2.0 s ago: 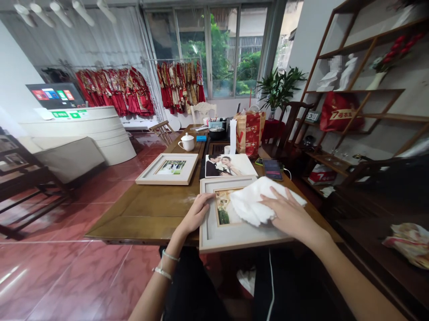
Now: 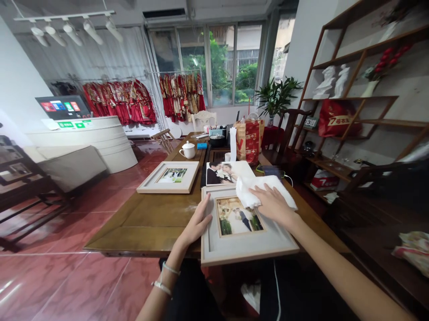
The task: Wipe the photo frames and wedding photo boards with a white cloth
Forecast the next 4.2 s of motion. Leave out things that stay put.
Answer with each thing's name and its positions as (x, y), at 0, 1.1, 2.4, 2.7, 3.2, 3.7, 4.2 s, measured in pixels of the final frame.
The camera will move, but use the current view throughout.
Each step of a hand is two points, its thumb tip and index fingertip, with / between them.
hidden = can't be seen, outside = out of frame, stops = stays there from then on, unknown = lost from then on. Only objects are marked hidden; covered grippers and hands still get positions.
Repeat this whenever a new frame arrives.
white cleaning cloth: (265, 193) (243, 198) (274, 201) (272, 197) (277, 220) (255, 215) (266, 195)
left hand: (211, 214)/(211, 194) (210, 210)/(211, 194) (211, 215)/(219, 203) (210, 214)/(218, 208) (208, 221)/(221, 205) stops
right hand: (262, 207)/(249, 190) (241, 215)/(225, 198) (279, 218)/(256, 204) (275, 216)/(254, 197) (292, 246)/(257, 220) (263, 235)/(236, 215) (276, 214)/(256, 196)

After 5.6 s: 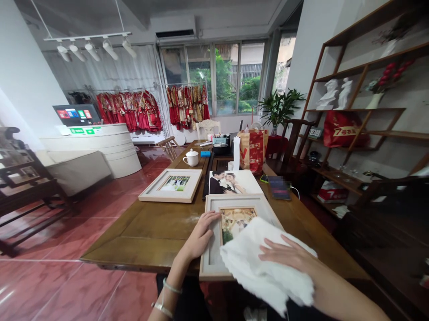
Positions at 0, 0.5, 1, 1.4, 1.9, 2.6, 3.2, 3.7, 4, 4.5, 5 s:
white cleaning cloth: (267, 262) (231, 265) (278, 233) (244, 260) (267, 216) (264, 229) (264, 245) (216, 200) (236, 202) (254, 242) (254, 205)
left hand: (210, 232)/(223, 216) (212, 229)/(222, 216) (210, 233)/(223, 217) (209, 232)/(221, 215) (210, 232)/(222, 216) (210, 232)/(223, 215) (212, 231)/(225, 221) (213, 230)/(227, 225) (213, 230)/(227, 224) (211, 226)/(220, 210) (212, 230)/(221, 211)
right hand: (285, 274)/(265, 257) (249, 281)/(228, 264) (296, 249)/(272, 232) (259, 272)/(237, 260) (278, 231)/(260, 219) (276, 235)/(261, 230) (278, 247)/(258, 243) (222, 211)/(215, 205) (244, 214)/(233, 205) (267, 259)/(244, 250) (258, 224)/(238, 207)

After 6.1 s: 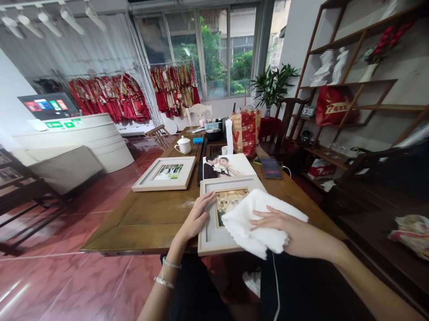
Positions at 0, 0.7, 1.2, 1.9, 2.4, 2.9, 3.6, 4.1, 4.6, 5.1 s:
white cleaning cloth: (260, 223) (249, 217) (250, 182) (252, 190) (257, 207) (238, 239) (252, 184) (254, 193) (257, 203) (254, 185)
right hand: (274, 239)/(250, 230) (264, 232)/(247, 218) (258, 195)/(245, 186) (259, 205)/(244, 195) (264, 218)/(255, 222) (258, 261)/(227, 250) (256, 200)/(241, 186) unknown

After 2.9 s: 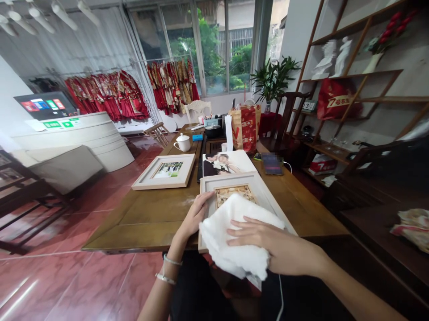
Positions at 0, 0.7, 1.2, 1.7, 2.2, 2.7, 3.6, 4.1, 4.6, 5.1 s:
white cleaning cloth: (239, 236) (252, 181) (255, 189) (258, 199) (255, 181) (256, 218) (224, 255) (256, 202) (208, 187) (245, 180)
left hand: (208, 204)/(215, 194) (208, 209)/(217, 195) (207, 209)/(216, 194) (207, 210)/(216, 194) (208, 210)/(216, 195) (207, 209)/(215, 194) (210, 206)/(215, 194) (208, 208)/(216, 194) (209, 208)/(216, 202) (209, 208)/(219, 199)
right hand: (260, 258)/(228, 247) (257, 197)/(242, 183) unknown

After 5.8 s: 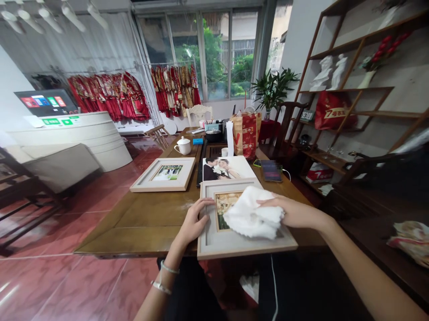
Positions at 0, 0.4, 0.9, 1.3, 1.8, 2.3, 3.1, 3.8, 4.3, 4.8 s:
white cleaning cloth: (255, 213) (235, 227) (248, 196) (251, 243) (249, 191) (245, 208) (249, 203) (255, 191) (269, 228) (257, 191)
left hand: (205, 217)/(218, 206) (204, 218)/(216, 205) (204, 217)/(217, 206) (207, 216)/(218, 201) (208, 215)/(218, 201) (209, 212)/(217, 200) (209, 212)/(215, 197) (209, 214)/(219, 203) (210, 213)/(221, 205) (211, 213)/(221, 207)
right hand: (267, 218)/(253, 216) (250, 241)/(232, 237) (262, 207)/(246, 202) (264, 252)/(247, 246) (257, 210)/(240, 201) (258, 224)/(239, 212) (242, 223)/(234, 204) (262, 203)/(246, 192) (278, 242)/(253, 232) (261, 206)/(246, 195)

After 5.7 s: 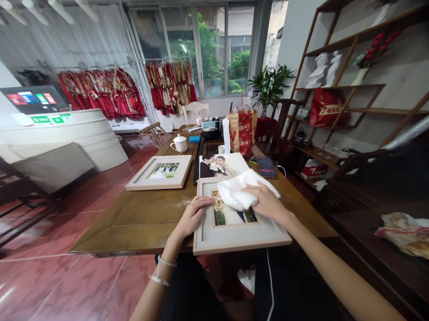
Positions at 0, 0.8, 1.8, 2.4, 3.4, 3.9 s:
white cleaning cloth: (245, 190) (233, 186) (255, 219) (248, 229) (238, 181) (253, 229)
right hand: (253, 202)/(240, 194) (247, 196)/(235, 185) (265, 216)/(251, 211) (262, 229)/(246, 220) (252, 190)/(245, 184) (272, 231)/(255, 216)

